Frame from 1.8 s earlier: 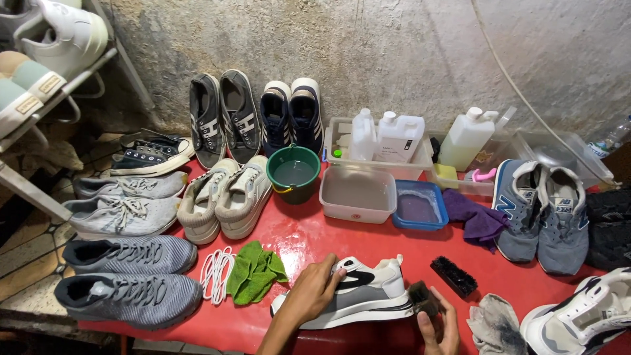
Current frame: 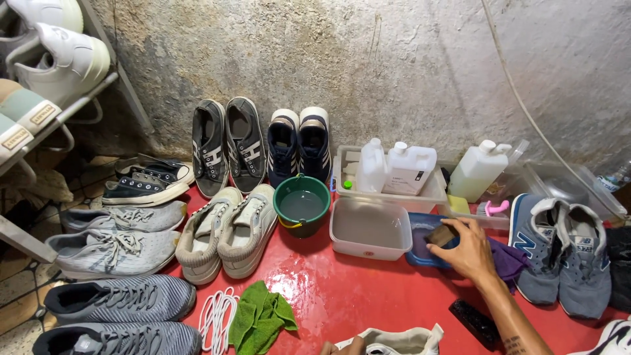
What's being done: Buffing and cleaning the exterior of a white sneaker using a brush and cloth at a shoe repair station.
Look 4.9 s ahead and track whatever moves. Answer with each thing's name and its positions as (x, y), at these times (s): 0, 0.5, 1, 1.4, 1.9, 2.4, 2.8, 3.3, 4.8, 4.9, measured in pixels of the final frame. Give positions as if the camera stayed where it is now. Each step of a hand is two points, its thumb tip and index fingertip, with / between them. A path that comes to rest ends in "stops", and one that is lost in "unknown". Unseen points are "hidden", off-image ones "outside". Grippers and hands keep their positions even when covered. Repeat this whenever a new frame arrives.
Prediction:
white sneaker with black and gray panels: hidden hidden hidden (380, 335) (377, 354) outside outside outside outside outside
wooden shoe brush: (441, 236) (439, 236) (459, 249) (462, 280) outside outside outside outside outside outside
right hand: (431, 247)/(445, 220) (429, 245)/(443, 222) (446, 259)/(473, 244) (445, 296)/(472, 274) outside outside outside outside outside outside

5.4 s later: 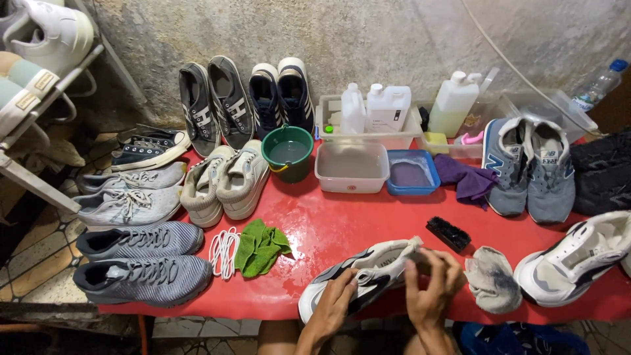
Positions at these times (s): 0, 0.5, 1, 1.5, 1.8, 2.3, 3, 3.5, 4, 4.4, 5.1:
wooden shoe brush: (423, 270) (415, 262) (417, 260) (394, 282) (396, 279) (387, 278) (369, 286) (366, 290) (364, 292) (362, 296) (410, 273)
left hand: (356, 279)/(368, 280) (355, 279)/(367, 280) (356, 278)/(366, 277) (357, 278)/(367, 273) (357, 280)/(368, 274) (349, 283)/(361, 272) (341, 283)/(365, 268) (342, 285)/(367, 272) (340, 281)/(364, 271) (341, 282)/(362, 268) (353, 284)/(364, 271)
right hand: (399, 269)/(408, 255) (393, 267)/(400, 253) (396, 267)/(402, 250) (372, 284)/(377, 268) (373, 283)/(382, 267) (367, 286)/(371, 268) (354, 303)/(353, 278) (351, 305)/(354, 281) (352, 304)/(354, 279) (350, 300)/(355, 280) (384, 277)/(393, 263)

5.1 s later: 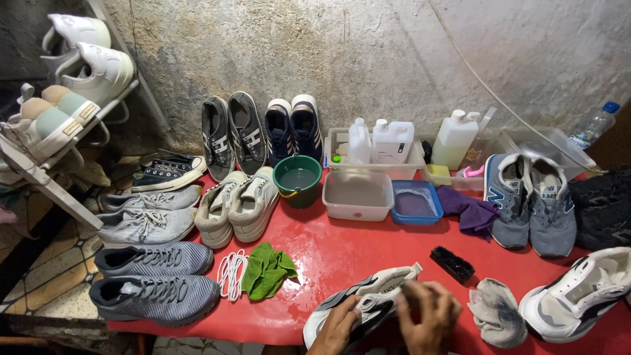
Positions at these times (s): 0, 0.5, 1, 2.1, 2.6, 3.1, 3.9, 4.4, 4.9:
wooden shoe brush: (413, 303) (404, 303) (392, 315) (367, 319) (371, 317) (377, 309) (411, 315) (406, 313) (381, 321)
left hand: (357, 311)/(368, 299) (358, 310)/(373, 304) (359, 309)/(370, 307) (352, 309)/(370, 307) (341, 308)/(365, 301) (341, 309)/(361, 297) (352, 307)/(375, 302) stops
right hand: (388, 306)/(397, 292) (388, 305)/(394, 288) (381, 310)/(388, 293) (365, 320)/(367, 302) (364, 319)/(362, 305) (363, 314)/(366, 295) (387, 312)/(398, 299) (382, 317)/(391, 303) (365, 327)/(375, 306)

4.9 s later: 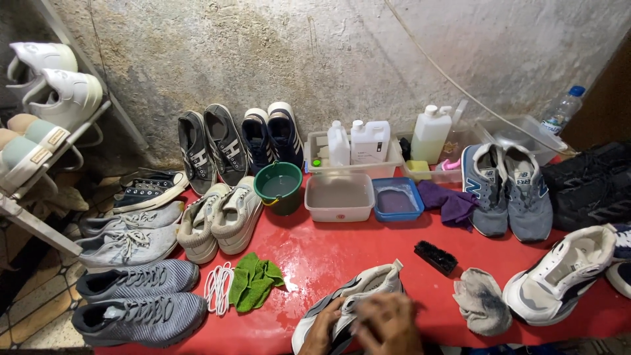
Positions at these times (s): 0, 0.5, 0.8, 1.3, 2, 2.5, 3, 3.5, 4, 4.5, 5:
wooden shoe brush: (369, 319) (378, 311) (384, 311) (393, 291) (397, 282) (378, 299) (382, 300) (391, 290) (396, 287) (401, 287) (353, 333)
left hand: (338, 310)/(359, 300) (341, 313)/(362, 298) (341, 314)/(360, 300) (342, 315)/(360, 301) (344, 316)/(360, 301) (346, 317)/(362, 305) (346, 318)/(361, 306) (348, 320)/(362, 308) (350, 320)/(364, 305) (346, 320)/(357, 305) (334, 312)/(354, 300)
right hand: (354, 327)/(362, 305) (370, 308)/(377, 292) (374, 307)/(383, 290) (382, 287)/(390, 272) (382, 285)/(388, 271) (365, 300)/(371, 281) (374, 296)/(382, 281) (378, 285)/(387, 273) (376, 287)/(384, 273) (380, 290)/(386, 278) (343, 341)/(345, 318)

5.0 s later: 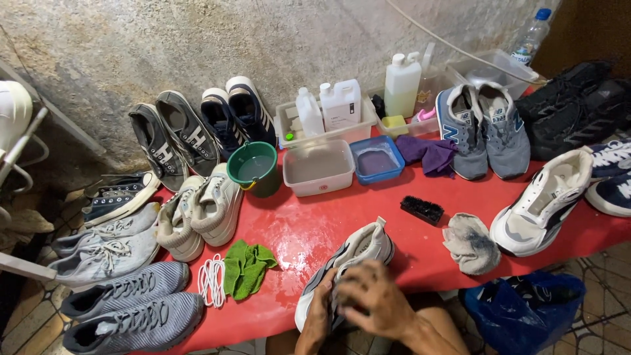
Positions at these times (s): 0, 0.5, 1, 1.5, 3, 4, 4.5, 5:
wooden shoe brush: (350, 298) (346, 305) (352, 284) (366, 280) (378, 263) (369, 274) (354, 289) (347, 289)
left hand: (329, 281)/(348, 266) (326, 281)/(347, 266) (326, 282)/(348, 264) (331, 284)/(350, 265) (351, 291)/(353, 266) (329, 282)/(344, 265) (328, 282)/(344, 264) (323, 283)/(331, 279)
right hand: (342, 307)/(341, 285) (344, 313)/(339, 295) (347, 291)/(344, 276) (349, 284)/(350, 268) (368, 260)/(377, 243) (349, 282)/(354, 267) (342, 299)/(345, 279) (338, 296)/(339, 287)

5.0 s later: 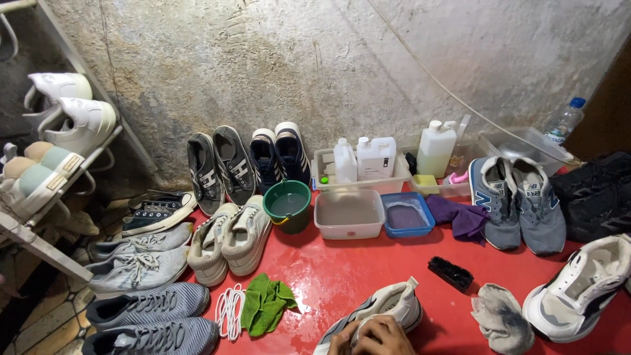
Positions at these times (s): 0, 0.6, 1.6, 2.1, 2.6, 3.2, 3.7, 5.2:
wooden shoe brush: (367, 345) (364, 349) (380, 333) (394, 328) (397, 327) (408, 308) (414, 306) (444, 317)
green cloth: (267, 303) (267, 303) (267, 303) (267, 303) (267, 303) (267, 303) (267, 303) (259, 281)
left hand: (342, 333)/(350, 331) (342, 331)/(354, 328) (341, 329)/(365, 315) (352, 336)/(372, 317) (384, 353)/(381, 317) (374, 354)/(378, 312) outside/(379, 315) (260, 291)/(260, 278)
right hand: (356, 350)/(358, 340) outside/(358, 345) (366, 343)/(369, 324) (382, 329)/(390, 314) (386, 325)/(398, 307) (394, 307)/(402, 294) (397, 305)/(407, 292) unknown

